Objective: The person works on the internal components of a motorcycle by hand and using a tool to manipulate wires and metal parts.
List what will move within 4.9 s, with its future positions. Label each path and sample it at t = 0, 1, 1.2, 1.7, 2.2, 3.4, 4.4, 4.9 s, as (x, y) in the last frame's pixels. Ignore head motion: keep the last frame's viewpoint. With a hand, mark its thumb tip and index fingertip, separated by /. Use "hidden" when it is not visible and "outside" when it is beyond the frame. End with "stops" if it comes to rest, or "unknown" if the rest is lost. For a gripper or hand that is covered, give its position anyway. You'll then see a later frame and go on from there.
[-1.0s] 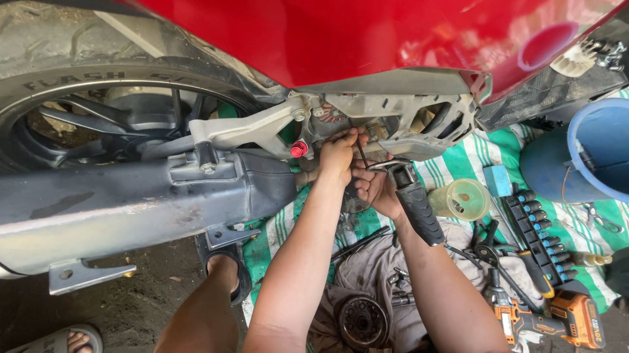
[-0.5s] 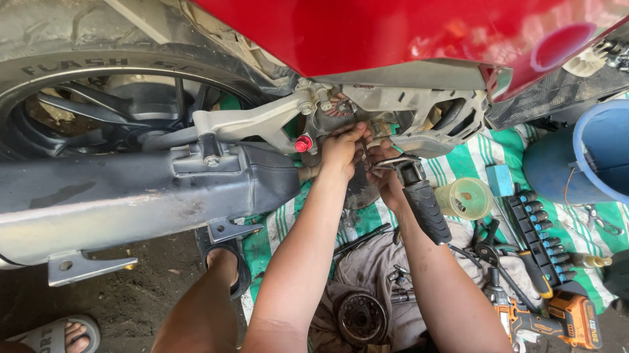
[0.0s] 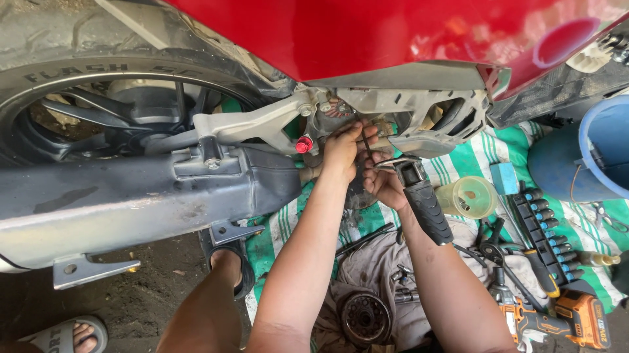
left hand: (363, 122)/(368, 124) (364, 125)/(367, 126) (362, 124)/(367, 124) (360, 122)/(353, 121) (366, 124)/(360, 126) (363, 126)/(355, 126) stops
right hand: (378, 160)/(374, 156) (377, 148)/(362, 150) (374, 150)/(364, 148) (372, 152)/(364, 144) (368, 145)/(363, 146) stops

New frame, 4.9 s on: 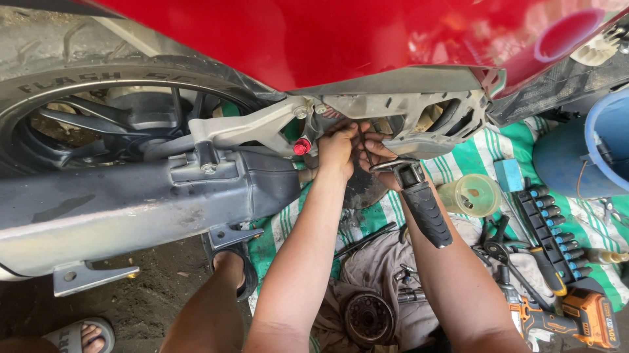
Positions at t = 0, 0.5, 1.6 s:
thin black screwdriver: (366, 153) hidden (378, 142)
left hand: (358, 123)/(354, 121) (349, 129)/(352, 126) (339, 108)/(339, 111)
right hand: (366, 142)/(367, 140) (368, 156)/(361, 153) (375, 156)/(379, 139)

